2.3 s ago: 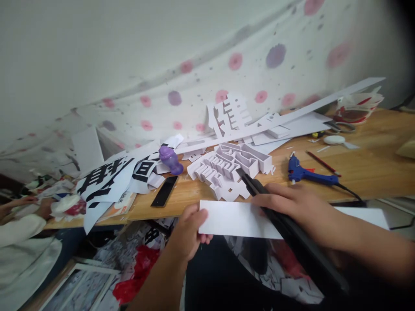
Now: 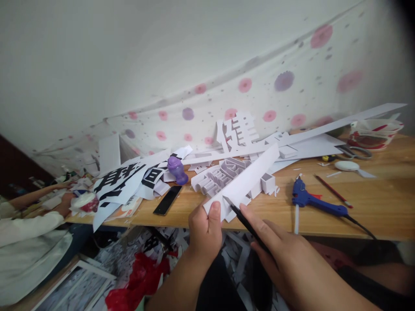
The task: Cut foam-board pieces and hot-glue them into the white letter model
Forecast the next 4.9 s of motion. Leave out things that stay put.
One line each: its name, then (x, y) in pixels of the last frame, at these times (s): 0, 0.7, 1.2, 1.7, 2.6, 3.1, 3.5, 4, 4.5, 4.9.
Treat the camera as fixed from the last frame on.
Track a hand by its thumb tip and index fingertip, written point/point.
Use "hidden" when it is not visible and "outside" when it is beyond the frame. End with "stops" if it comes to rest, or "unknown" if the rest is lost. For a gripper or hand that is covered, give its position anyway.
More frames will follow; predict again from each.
black utility knife: (254, 232) (254, 240) (269, 227) (305, 216) (373, 194) (373, 194) (373, 194) (373, 194) (342, 216) (308, 240)
long white foam-board strip: (245, 182) (240, 177) (204, 165) (251, 175) (272, 238) (304, 166) (283, 164) stops
small white foam-board piece: hidden hidden hidden hidden (214, 242) (222, 213) (236, 212) (282, 227) (284, 240) (263, 235)
left hand: (215, 202)/(221, 213) (210, 205)/(216, 217) (178, 197)/(183, 199) (203, 201)/(209, 208) (210, 228)/(236, 245) (224, 206)/(226, 213) (239, 210)/(243, 212) (285, 245)/(291, 228) (301, 268)/(275, 223) (275, 262)/(262, 220)
right hand: (265, 243)/(243, 206) (273, 259)/(245, 219) (279, 239)/(261, 206) unknown

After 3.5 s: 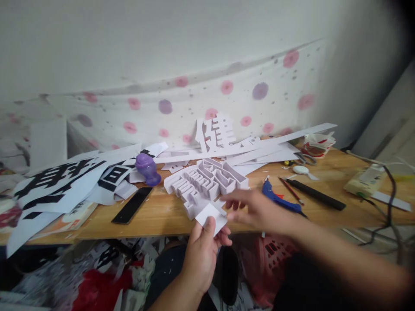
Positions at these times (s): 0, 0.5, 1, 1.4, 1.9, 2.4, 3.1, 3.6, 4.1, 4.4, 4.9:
black utility knife: (316, 194) (316, 194) (299, 215) (276, 242) (270, 262) (269, 254) (270, 267) (267, 256) (266, 253) (269, 226) (256, 233)
small white foam-board piece: (211, 219) (255, 232) (256, 245) (238, 243) (241, 248) (247, 265) (243, 263) (241, 267) (244, 271) (240, 264) (231, 254)
left hand: (214, 217)/(219, 217) (259, 253)/(262, 232) (271, 273)/(248, 227) (249, 271)/(236, 225) (251, 281)/(242, 230) (255, 302)/(242, 238) (252, 306)/(243, 240) (248, 308)/(239, 240) outside/(241, 243) (238, 305)/(252, 251) (213, 249)/(254, 270)
right hand: (227, 207)/(223, 198) (267, 221)/(259, 209) unknown

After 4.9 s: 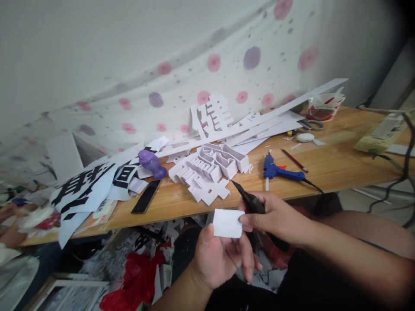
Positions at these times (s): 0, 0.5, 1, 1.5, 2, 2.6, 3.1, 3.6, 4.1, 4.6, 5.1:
black utility knife: (253, 203) (252, 221) (256, 219) (255, 216) (251, 217) (254, 206) (258, 203) (255, 213) (260, 226) (258, 217) (261, 204)
small white foam-board piece: (228, 223) (227, 222) (234, 235) (236, 239) (233, 234) (229, 224) (232, 219) (231, 215) (237, 232) (239, 240) (235, 227)
left hand: (211, 221)/(249, 233) (232, 248)/(229, 210) (242, 267)/(235, 218) (244, 272)/(236, 225) (242, 268)/(232, 220) (213, 224)/(249, 225) (215, 210)/(244, 216) (242, 227)/(222, 197) (252, 264)/(239, 213) (252, 272)/(239, 217) (244, 245)/(229, 209)
right hand: (238, 220)/(241, 216) (258, 224)/(250, 223) (263, 223)/(256, 222) (262, 220)/(256, 218) (258, 217)/(254, 214) (239, 217)/(246, 217) (242, 216)/(249, 217) (240, 220)/(249, 223) (261, 224)/(258, 225) (262, 218)/(259, 218) (244, 212)/(253, 218)

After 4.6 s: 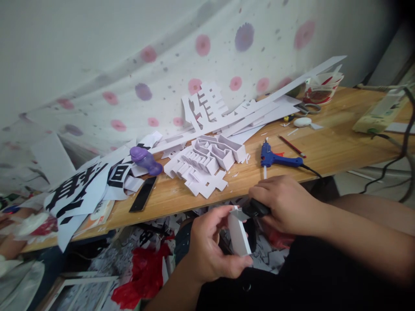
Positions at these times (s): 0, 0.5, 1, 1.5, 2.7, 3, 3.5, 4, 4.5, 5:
black utility knife: (257, 207) (260, 195) (258, 203) (257, 213) (249, 207) (251, 219) (249, 212) (249, 216) (250, 202) (246, 199)
small white foam-board piece: (239, 233) (234, 219) (235, 221) (233, 219) (236, 234) (233, 231) (233, 230) (231, 231) (232, 233) (231, 235)
left hand: (253, 264)/(238, 209) (243, 236)/(227, 202) (225, 215)/(238, 216) (247, 243)/(234, 205) (255, 261)/(233, 219) (252, 255)/(231, 215) (252, 254)/(231, 212) (250, 260)/(230, 216) (253, 265)/(233, 218) (247, 271)/(234, 219)
right hand: (262, 208)/(258, 208) (242, 204)/(252, 209) (246, 214)/(246, 214) (255, 212)/(252, 211) (247, 203)/(249, 202) (250, 212)/(248, 212) (246, 208)/(248, 209) (245, 212)/(247, 212) (248, 204)/(250, 202) (247, 201)/(250, 199)

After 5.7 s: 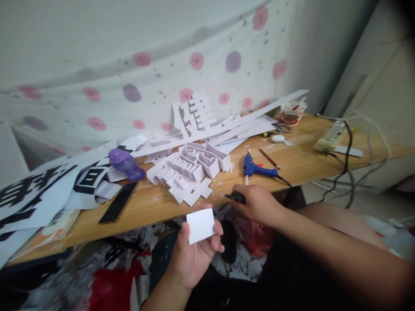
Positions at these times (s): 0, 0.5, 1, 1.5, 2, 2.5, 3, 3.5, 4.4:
black utility knife: (239, 198) (237, 220) (236, 220) (233, 201) (273, 154) (286, 154) (303, 162) stops
small white foam-board piece: (200, 225) (216, 226) (216, 231) (218, 235) (202, 230) (191, 218) (216, 244) (216, 233) (209, 206)
left hand: (188, 220)/(211, 207) (228, 245)/(213, 211) (232, 252)/(215, 215) (234, 260)/(217, 220) (194, 231)/(208, 211) (177, 207)/(206, 207) (208, 227)/(229, 244) (210, 241)/(226, 236) (207, 207)/(213, 213)
right hand: (234, 198)/(239, 199) (233, 218)/(236, 218) (230, 216)/(234, 217) (232, 204)/(235, 203) (265, 158)/(275, 157) (279, 156)/(286, 158) (230, 211)/(225, 200) (215, 235)/(219, 240) (210, 199)/(214, 206)

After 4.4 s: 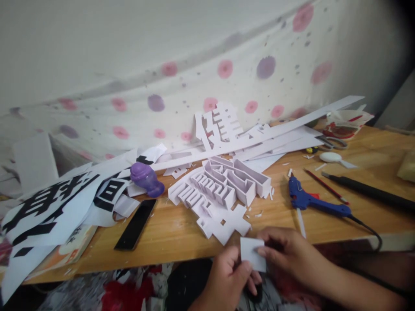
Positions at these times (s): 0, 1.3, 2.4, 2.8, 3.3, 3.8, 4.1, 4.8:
small white foam-board piece: (253, 254) (280, 262) (262, 302) outside (272, 283) (238, 241) (221, 229) (218, 232)
left hand: (252, 257)/(256, 260) (264, 294)/(262, 294) (254, 309)/outside (252, 281)/(252, 283) (244, 289)/(247, 290) (199, 239)/(196, 223) (201, 232)/(206, 218) (204, 232)/(212, 220)
right hand: (256, 245)/(260, 254) (286, 257)/(290, 258) (271, 308)/(253, 278) outside/(265, 298) (278, 280)/(281, 278) (246, 242)/(254, 247) (226, 229)/(233, 233) (224, 235)/(227, 234)

